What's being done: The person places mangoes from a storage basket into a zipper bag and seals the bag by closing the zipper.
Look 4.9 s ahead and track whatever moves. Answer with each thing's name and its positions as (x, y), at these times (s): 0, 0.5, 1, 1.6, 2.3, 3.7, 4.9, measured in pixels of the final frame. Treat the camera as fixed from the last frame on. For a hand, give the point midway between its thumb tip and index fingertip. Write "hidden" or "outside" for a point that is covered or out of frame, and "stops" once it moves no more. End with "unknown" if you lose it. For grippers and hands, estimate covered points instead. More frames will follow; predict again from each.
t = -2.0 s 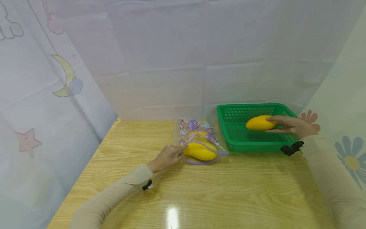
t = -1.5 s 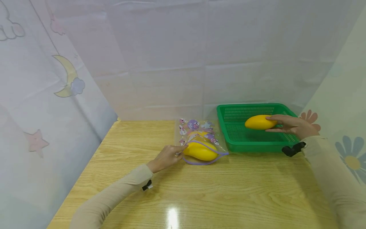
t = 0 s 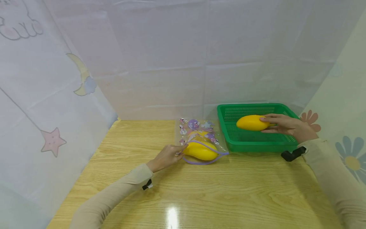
yellow mango: (253, 123) (249, 124) (246, 125) (243, 126) (239, 128) (228, 137) (217, 151)
right hand: (266, 119) (263, 120) (260, 121) (257, 124) (253, 127) (241, 136) (229, 149)

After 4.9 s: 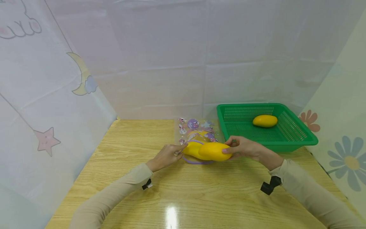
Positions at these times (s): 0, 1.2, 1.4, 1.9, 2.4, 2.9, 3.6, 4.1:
yellow mango: (216, 151) (207, 159) (206, 158) (203, 156) (201, 157) stops
right hand: (228, 150) (218, 156) (217, 156) (214, 154) stops

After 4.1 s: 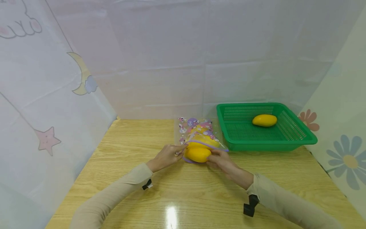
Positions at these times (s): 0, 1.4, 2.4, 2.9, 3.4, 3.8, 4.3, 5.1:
right hand: (213, 155) (215, 157) (217, 147) (221, 142) (224, 137) (228, 133) (235, 124) (249, 114)

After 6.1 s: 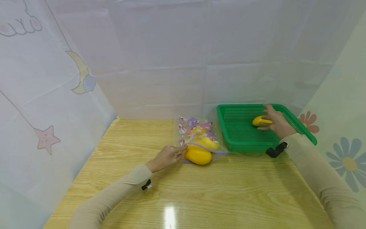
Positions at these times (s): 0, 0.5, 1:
right hand: (270, 107) (278, 107) (287, 106)

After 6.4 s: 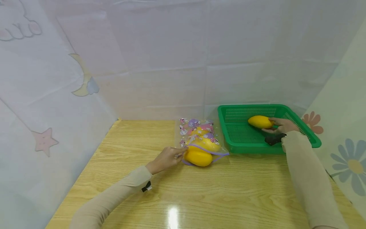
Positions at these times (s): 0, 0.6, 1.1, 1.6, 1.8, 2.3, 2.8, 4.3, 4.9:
yellow mango: hidden (260, 118) (258, 115) (255, 113) (254, 113) (250, 116) (245, 119) (232, 134) (227, 140)

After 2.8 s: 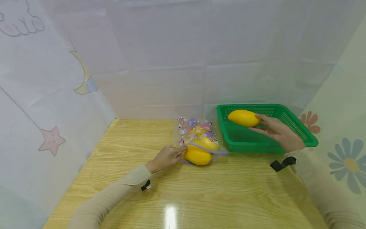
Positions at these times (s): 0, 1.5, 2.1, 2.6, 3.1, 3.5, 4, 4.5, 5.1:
yellow mango: (244, 118) (231, 133) (226, 139) (223, 142) (220, 145) (217, 149) (214, 154) (210, 159) (208, 164)
right hand: (259, 115) (246, 129) (241, 137) (238, 139) (234, 143) (232, 147) (228, 152) (224, 156) (221, 162)

